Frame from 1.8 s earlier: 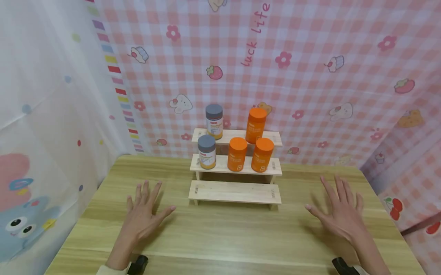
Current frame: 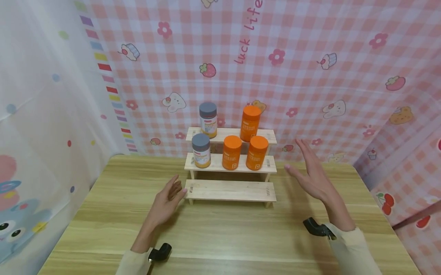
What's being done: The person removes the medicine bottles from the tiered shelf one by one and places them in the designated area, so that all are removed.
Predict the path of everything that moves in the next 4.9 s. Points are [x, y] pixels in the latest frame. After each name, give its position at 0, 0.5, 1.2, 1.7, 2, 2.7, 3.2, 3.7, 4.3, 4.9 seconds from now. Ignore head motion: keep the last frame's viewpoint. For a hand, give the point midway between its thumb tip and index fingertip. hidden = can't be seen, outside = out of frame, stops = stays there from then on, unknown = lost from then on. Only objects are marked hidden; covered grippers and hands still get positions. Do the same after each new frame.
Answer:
orange medicine bottle: [249, 123] [249, 123] [249, 123] [249, 123] [249, 123] [250, 123] [253, 122] [260, 121] [274, 122] [287, 129]
right hand: [285, 150] [279, 140] [270, 129] [260, 122] [254, 117] [246, 115] [250, 113] [258, 112] [271, 113] [285, 120]

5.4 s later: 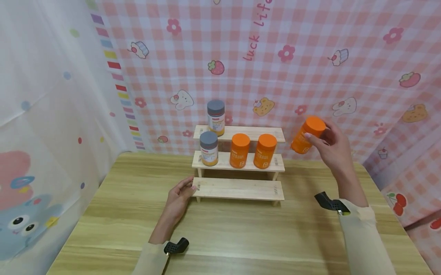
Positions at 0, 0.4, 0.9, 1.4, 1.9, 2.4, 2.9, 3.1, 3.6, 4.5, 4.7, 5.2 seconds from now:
orange medicine bottle: [308, 135] [316, 145] [324, 154] [331, 165] [336, 171] [338, 174] stops
right hand: [306, 126] [312, 135] [321, 146] [328, 156] [332, 162] [334, 164] [339, 159] [339, 157] [333, 149] [301, 140] [294, 137] [278, 130]

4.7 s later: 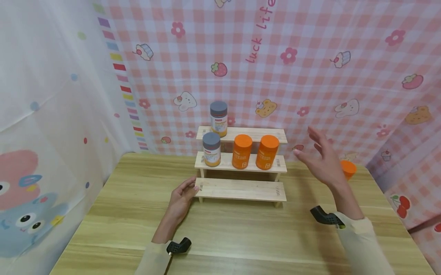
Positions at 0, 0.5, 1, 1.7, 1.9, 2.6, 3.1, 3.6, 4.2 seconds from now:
right hand: [296, 139] [281, 131] [265, 123] [247, 114] [241, 111] [224, 108] [216, 111] [215, 111] [219, 106]

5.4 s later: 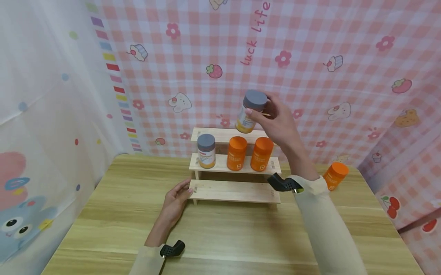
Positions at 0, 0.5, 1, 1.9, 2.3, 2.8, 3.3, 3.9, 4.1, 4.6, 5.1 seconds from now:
gray-capped medicine bottle: [251, 112] [274, 114] [293, 125] [310, 147] [312, 156] [314, 163] [312, 170] [308, 172] stops
right hand: [248, 103] [271, 106] [289, 117] [307, 139] [309, 147] [309, 155] [308, 161] [305, 164] [305, 164] [307, 158] [311, 153]

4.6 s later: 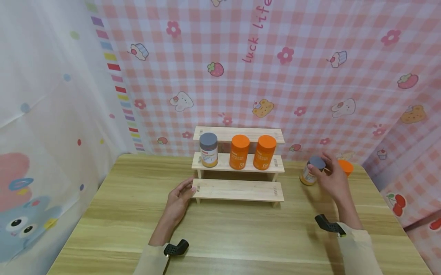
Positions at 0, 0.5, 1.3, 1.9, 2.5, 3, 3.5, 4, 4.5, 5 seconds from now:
orange medicine bottle: [265, 153] [265, 153] [265, 153] [265, 153] [265, 153] [265, 152] [266, 152] [272, 155] [283, 157] [299, 162]
right hand: [311, 156] [314, 151] [300, 147] [283, 147] [269, 147] [261, 145] [263, 145] [268, 147] [280, 150] [295, 155]

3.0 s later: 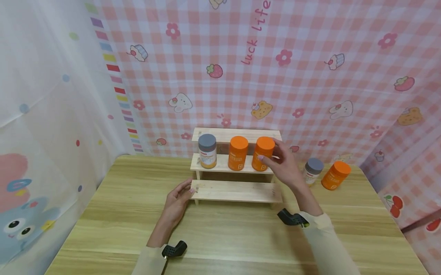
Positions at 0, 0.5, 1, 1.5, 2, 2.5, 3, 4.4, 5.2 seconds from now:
orange medicine bottle: [263, 154] [264, 154] [270, 156] [282, 159] [297, 163] [313, 169] [328, 173] [347, 189] [346, 195]
right hand: [260, 147] [261, 146] [267, 148] [278, 152] [294, 156] [310, 161] [324, 165] [343, 181] [341, 186]

